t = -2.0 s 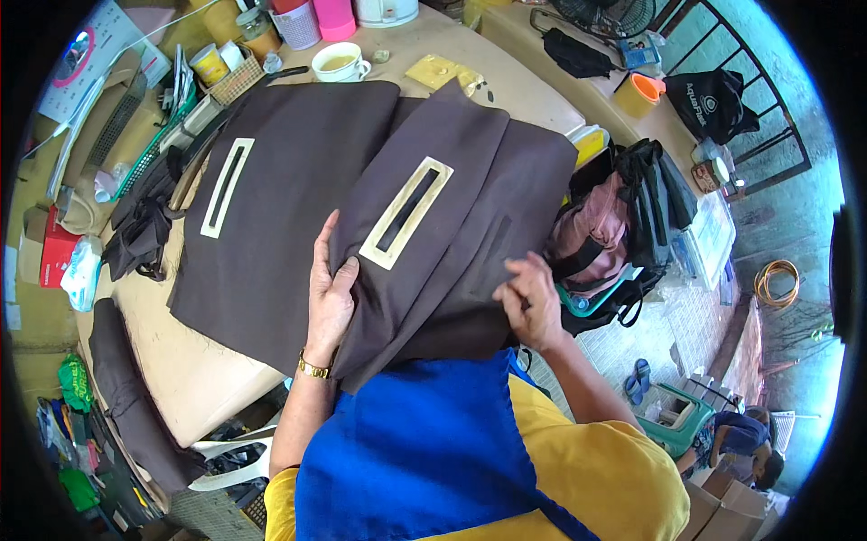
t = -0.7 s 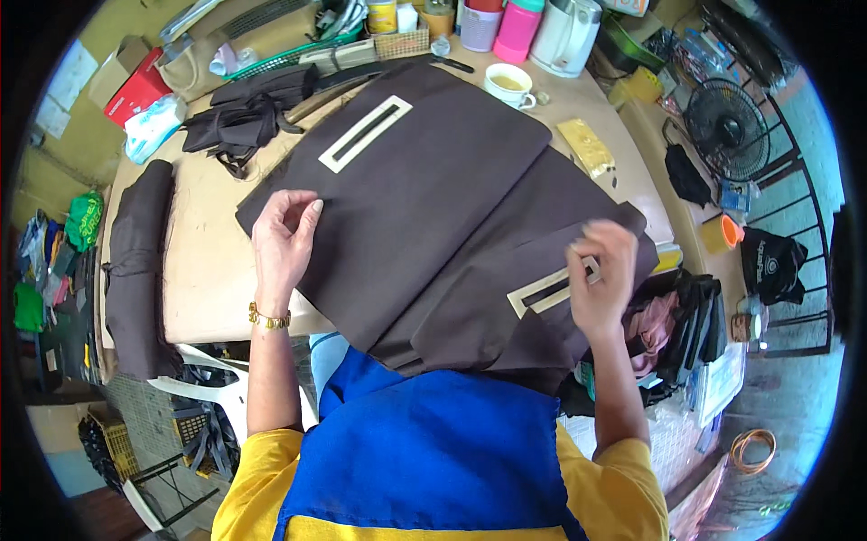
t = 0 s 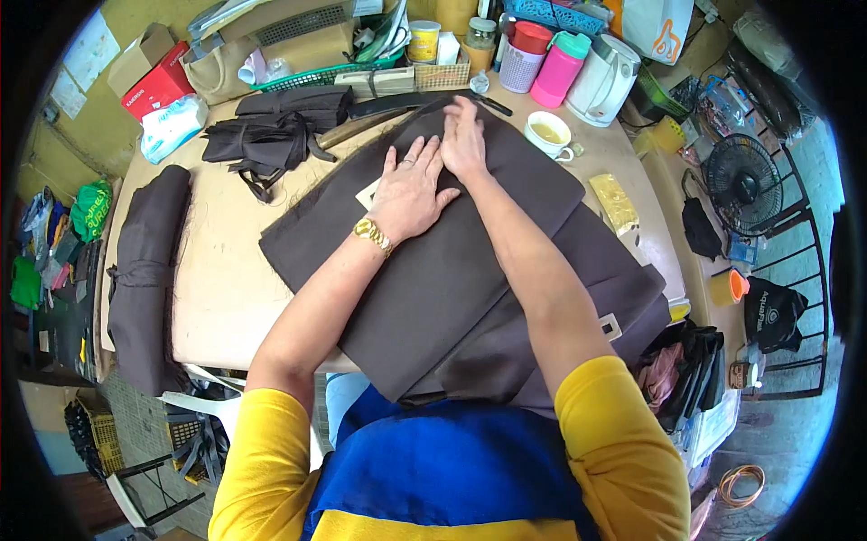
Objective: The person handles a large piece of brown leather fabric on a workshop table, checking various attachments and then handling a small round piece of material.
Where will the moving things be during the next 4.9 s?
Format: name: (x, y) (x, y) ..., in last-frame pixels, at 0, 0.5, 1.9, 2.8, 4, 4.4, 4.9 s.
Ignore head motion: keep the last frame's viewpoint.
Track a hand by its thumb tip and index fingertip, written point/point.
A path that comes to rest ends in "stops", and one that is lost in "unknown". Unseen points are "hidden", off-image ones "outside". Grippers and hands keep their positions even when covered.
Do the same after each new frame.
left hand: (454, 189)/(441, 145) (188, 365)/(188, 376) (268, 219)/(255, 199) (411, 304)/(361, 222) (385, 213)/(368, 182) stops
right hand: (448, 118)/(454, 98) (445, 117)/(453, 100) (440, 110)/(449, 94) (314, 184)/(298, 181) (566, 114)/(558, 124) (543, 110)/(556, 114) (570, 95)/(568, 128)

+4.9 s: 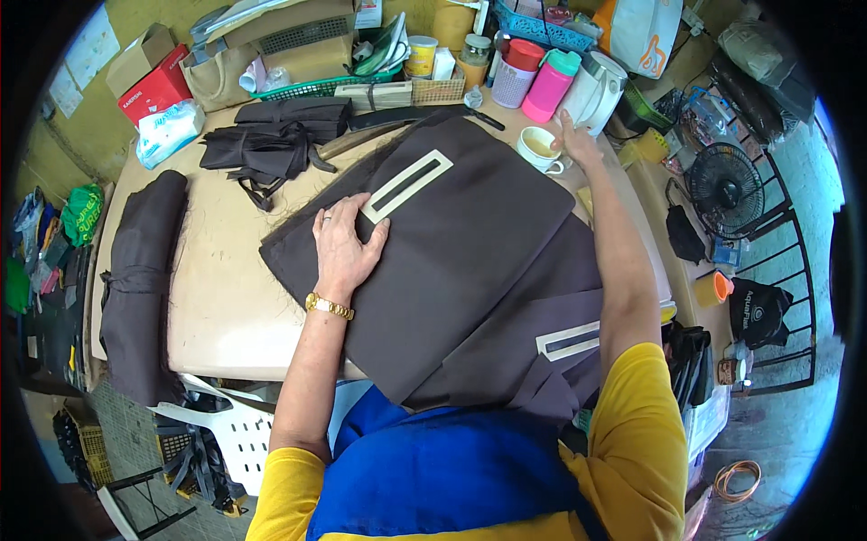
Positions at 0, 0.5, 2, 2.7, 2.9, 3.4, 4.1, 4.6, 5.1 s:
right hand: (561, 111)/(558, 143) (553, 112)/(574, 94) (443, 158)/(430, 159) (384, 201)/(379, 201) (385, 208)/(386, 204) (439, 173)/(438, 161) (438, 180)/(446, 156) (384, 225)/(395, 196) (394, 219)/(384, 203)

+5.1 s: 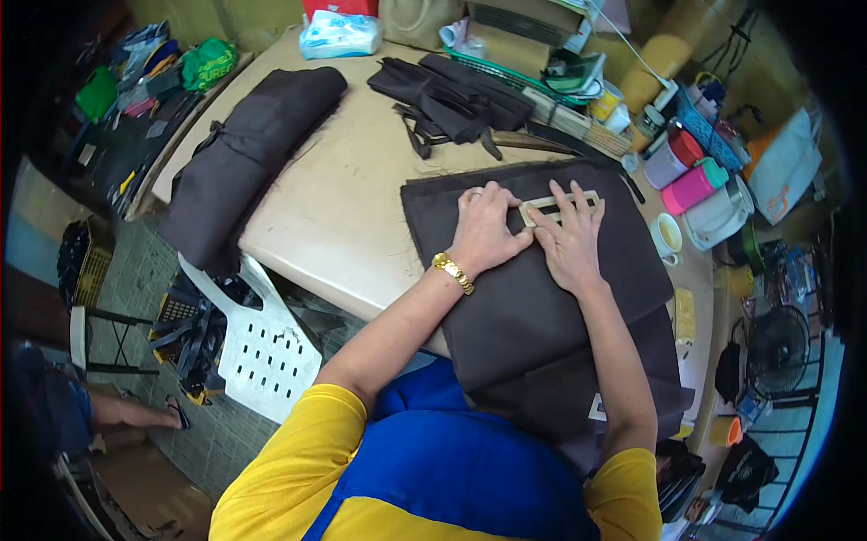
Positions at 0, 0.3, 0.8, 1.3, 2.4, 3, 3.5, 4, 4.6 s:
right hand: (536, 229)/(532, 211) (551, 237)/(552, 216) (576, 224)/(584, 212) (567, 212)/(579, 195) (537, 230)/(536, 212) (575, 220)/(577, 201) (583, 213)/(592, 194) (565, 222)/(580, 207) (543, 237)/(553, 217)

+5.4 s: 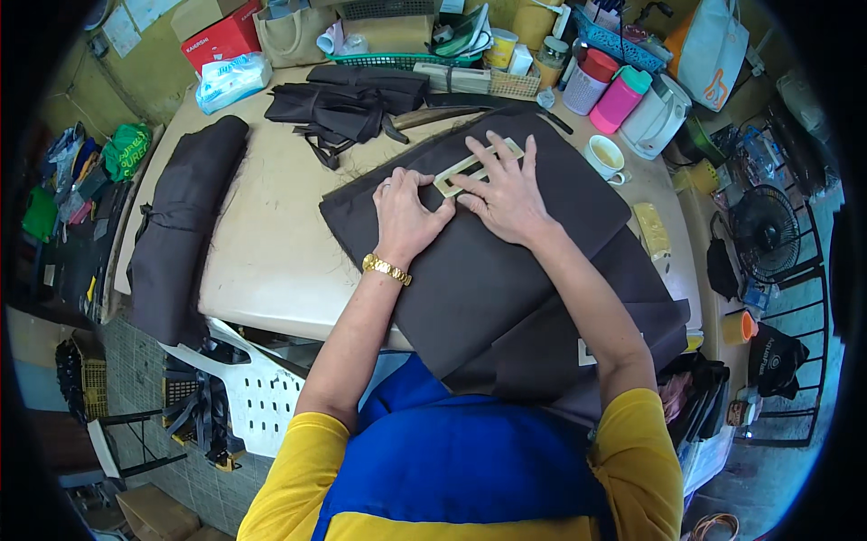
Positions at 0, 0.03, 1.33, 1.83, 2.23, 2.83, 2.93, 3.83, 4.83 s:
right hand: (459, 201)/(459, 178) (461, 198)/(461, 175) (483, 166)/(494, 157) (606, 140)/(620, 141) (614, 129)/(614, 141) (509, 158)/(504, 147) (505, 159)/(503, 147) (457, 197)/(459, 173) (448, 208)/(448, 183)

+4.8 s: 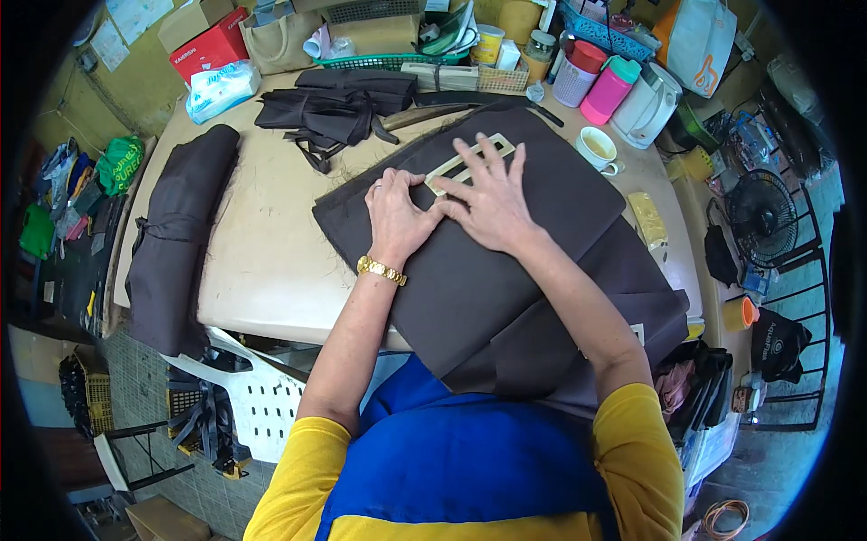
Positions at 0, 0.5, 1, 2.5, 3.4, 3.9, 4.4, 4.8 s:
brown fabric panel with cream-framed slot: (564, 346) (564, 346) (564, 346) (614, 342) stops
left hand: (437, 201)/(419, 181) (440, 199)/(420, 182) (438, 198)/(419, 182) (552, 336)/(570, 300) (557, 337)/(571, 282) (559, 342)/(571, 281) (560, 349)/(576, 287) (557, 350)/(574, 286)
right hand: (441, 206)/(440, 182) (492, 166)/(495, 146) (472, 188)/(486, 161) (661, 360)/(680, 352) (597, 375)/(613, 359) (608, 368)/(613, 340) (620, 356)/(629, 334) (610, 360)/(619, 340)

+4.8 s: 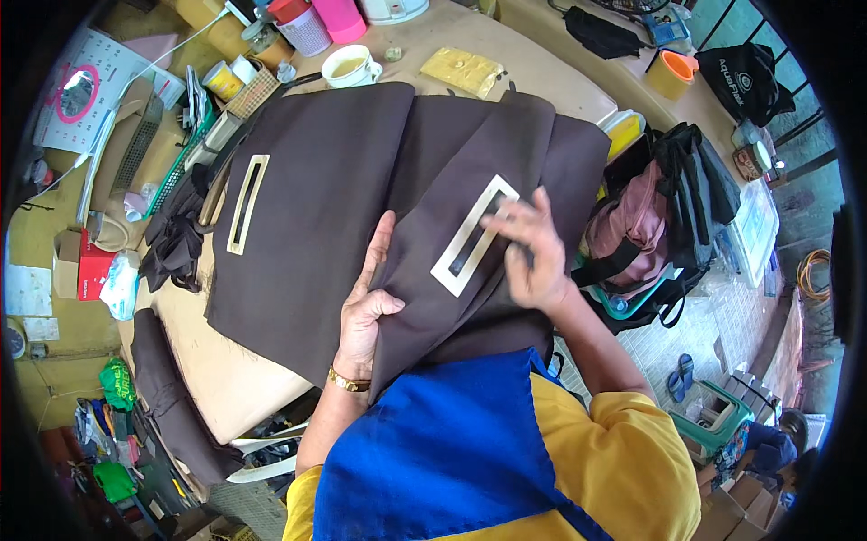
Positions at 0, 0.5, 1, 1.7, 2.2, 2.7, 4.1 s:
brown fabric panel with cream-framed slot: (463, 246) (466, 245) (467, 241) (485, 245) (489, 236) (486, 235) (474, 248)
left hand: (395, 308)/(390, 221) (391, 314)/(389, 220) (403, 305)/(394, 220) (514, 376)/(521, 362) (503, 316)/(498, 310) (506, 353)/(513, 298) (234, 277)/(222, 271)
right hand: (509, 251)/(490, 230) (581, 187)/(623, 166) (582, 199)/(617, 174) (608, 249)/(601, 210) (606, 251)/(623, 215) (617, 247)/(641, 218) (534, 279)/(531, 258)

